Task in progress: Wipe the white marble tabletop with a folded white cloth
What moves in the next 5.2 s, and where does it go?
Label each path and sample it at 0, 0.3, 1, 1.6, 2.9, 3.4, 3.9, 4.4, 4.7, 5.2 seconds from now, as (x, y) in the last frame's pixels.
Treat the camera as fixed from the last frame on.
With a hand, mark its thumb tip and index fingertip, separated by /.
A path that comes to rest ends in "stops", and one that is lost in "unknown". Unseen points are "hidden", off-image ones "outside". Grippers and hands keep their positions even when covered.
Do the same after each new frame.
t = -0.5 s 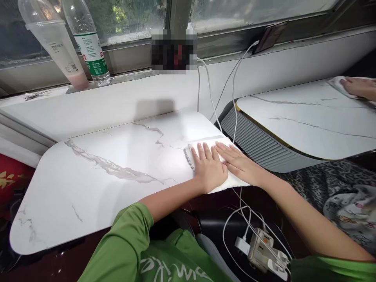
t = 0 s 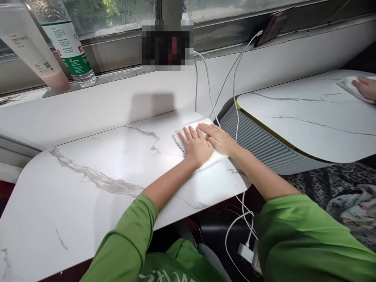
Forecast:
folded white cloth: (201, 145) (187, 127) (196, 145) (189, 171) (161, 199) (135, 172) (127, 142) (121, 211) (109, 220) (94, 154)
left hand: (206, 140)/(196, 128) (190, 121)/(185, 113) (202, 143)/(194, 131) (196, 169)/(189, 152) (165, 195)/(162, 175) (132, 163)/(133, 151) (125, 139)/(126, 130) (121, 205)/(125, 186) (107, 213)/(112, 193) (90, 150)/(94, 143)
right hand: (207, 137)/(196, 128) (192, 120)/(184, 112) (204, 142)/(194, 132) (198, 165)/(188, 151) (167, 195)/(159, 172) (136, 161)/(133, 150) (129, 137)/(127, 129) (124, 206)/(123, 186) (109, 215)/(108, 191) (92, 152)/(94, 140)

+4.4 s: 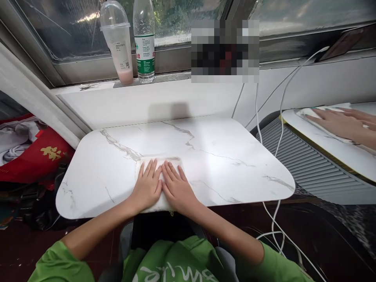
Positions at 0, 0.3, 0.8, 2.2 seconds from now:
folded white cloth: (159, 184) (149, 188) (134, 137) (86, 204)
left hand: (160, 179)/(163, 166) (148, 182)/(151, 169) (132, 133)/(136, 128) (82, 200)/(90, 184)
right hand: (163, 180)/(161, 165) (150, 184)/(149, 166) (134, 135)/(136, 126) (81, 204)/(88, 182)

